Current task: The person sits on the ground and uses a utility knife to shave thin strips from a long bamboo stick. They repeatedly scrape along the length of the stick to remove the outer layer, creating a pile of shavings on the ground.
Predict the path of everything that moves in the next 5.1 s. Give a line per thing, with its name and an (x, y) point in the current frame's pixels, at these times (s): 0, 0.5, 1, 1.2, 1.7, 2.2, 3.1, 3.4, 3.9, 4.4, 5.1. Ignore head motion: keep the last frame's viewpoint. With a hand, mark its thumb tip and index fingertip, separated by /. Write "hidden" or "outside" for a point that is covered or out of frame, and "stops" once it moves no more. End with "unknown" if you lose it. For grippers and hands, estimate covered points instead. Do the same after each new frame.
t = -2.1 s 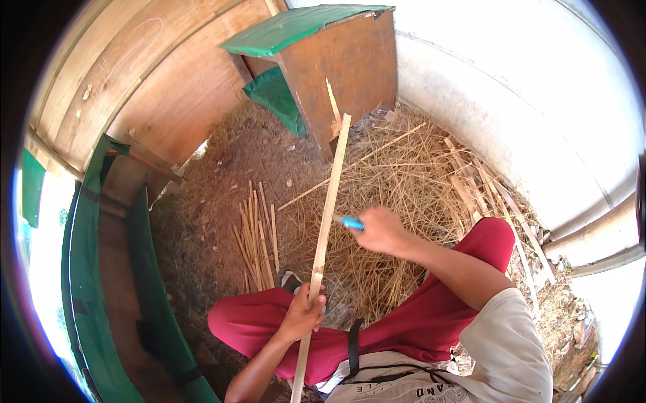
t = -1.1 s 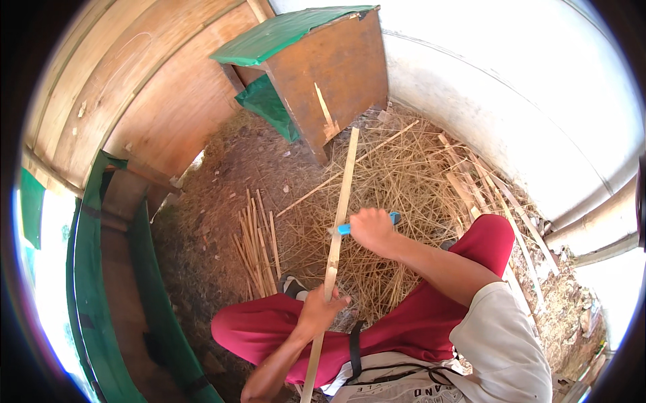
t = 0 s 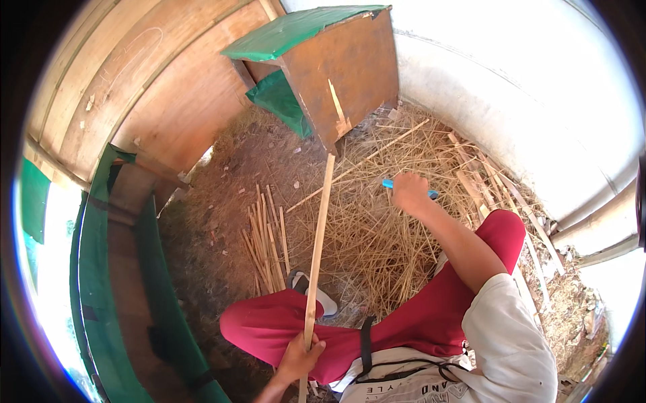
long bamboo stick: (314, 280) (339, 254) (336, 226) (343, 229) (341, 242) (339, 244) (357, 260) (336, 277) (325, 246) (330, 234) (334, 245)
blue utility knife: (400, 186) (368, 212) (361, 217) (364, 221) (361, 228) (360, 224) (404, 181) (423, 181) (378, 202) (364, 209) (359, 224)
left hand: (324, 343)/(316, 346) (348, 280)/(342, 282) (348, 257)/(337, 259) (352, 259)/(341, 263) (356, 275)/(342, 280) (350, 281)/(337, 284) (342, 329)/(330, 329) (317, 359)/(309, 359) (335, 300)/(330, 301) (352, 264)/(333, 272) (350, 277)/(338, 276)
right hand: (402, 195)/(405, 188) (365, 216)/(375, 218) (359, 220)/(368, 219) (362, 225)/(370, 223) (365, 228)/(369, 230) (363, 221)/(368, 224) (406, 181)/(408, 182) (423, 182)/(424, 183) (380, 207)/(383, 208) (367, 214)/(373, 213) (366, 225)/(370, 224)

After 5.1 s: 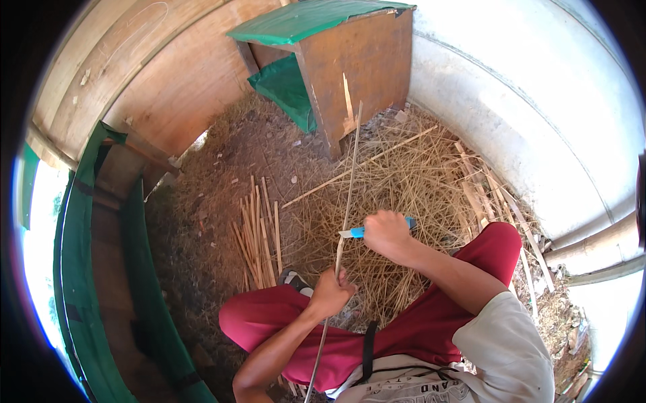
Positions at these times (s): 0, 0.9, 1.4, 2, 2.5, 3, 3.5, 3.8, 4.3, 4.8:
long bamboo stick: (339, 252) (340, 288) (331, 294) (345, 249) (344, 248) (351, 261) (347, 262) (347, 265) (350, 285) (299, 289)
blue utility knife: (366, 231) (389, 203) (417, 195) (387, 195) (378, 209) (379, 221) (372, 249) (373, 230) (400, 201) (408, 199)
left hand: (354, 285)/(341, 284) (336, 357)/(322, 352) (320, 389)/(308, 380) (351, 298)/(355, 293) (358, 280)/(339, 288) (359, 292)/(343, 298) (354, 293)/(342, 296) (351, 299)/(342, 300) (339, 344)/(328, 345) (313, 380)/(296, 381)
right hand: (374, 232)/(377, 232) (389, 203)/(392, 203) (415, 194)/(418, 195) (365, 191)/(366, 200) (370, 213)/(379, 219) (384, 223)/(388, 225) (378, 252)/(381, 250) (377, 229)/(382, 230) (399, 202)/(402, 203) (407, 201)/(410, 201)

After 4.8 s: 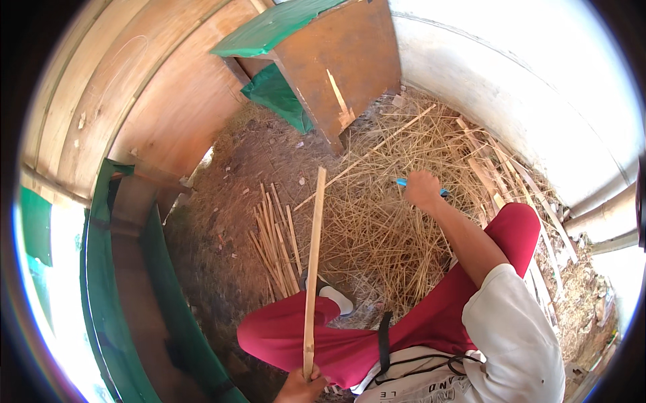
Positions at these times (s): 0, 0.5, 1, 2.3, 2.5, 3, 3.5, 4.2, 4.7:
long bamboo stick: (311, 290) (349, 237) (357, 235) (356, 255) (353, 257) (367, 272) (332, 290) (346, 240) (353, 239)
blue utility knife: (413, 185) (384, 183) (380, 188) (382, 209) (380, 209) (410, 187) (419, 186) (376, 222) (377, 227)
left hand: (332, 377)/(315, 379) (360, 289)/(345, 287) (373, 265)/(362, 275) (365, 288)/(358, 289) (365, 293)/(356, 293) (361, 331)/(348, 331) (341, 379)/(320, 379) (361, 284)/(343, 290) (359, 269)/(348, 268)
right hand: (413, 187)/(416, 187) (357, 185)/(361, 194) (370, 200)/(379, 203) (385, 208)/(388, 208) (387, 207)/(390, 207) (409, 187)/(412, 187) (420, 191)/(422, 189) (378, 224)/(386, 224) (384, 232)/(388, 230)

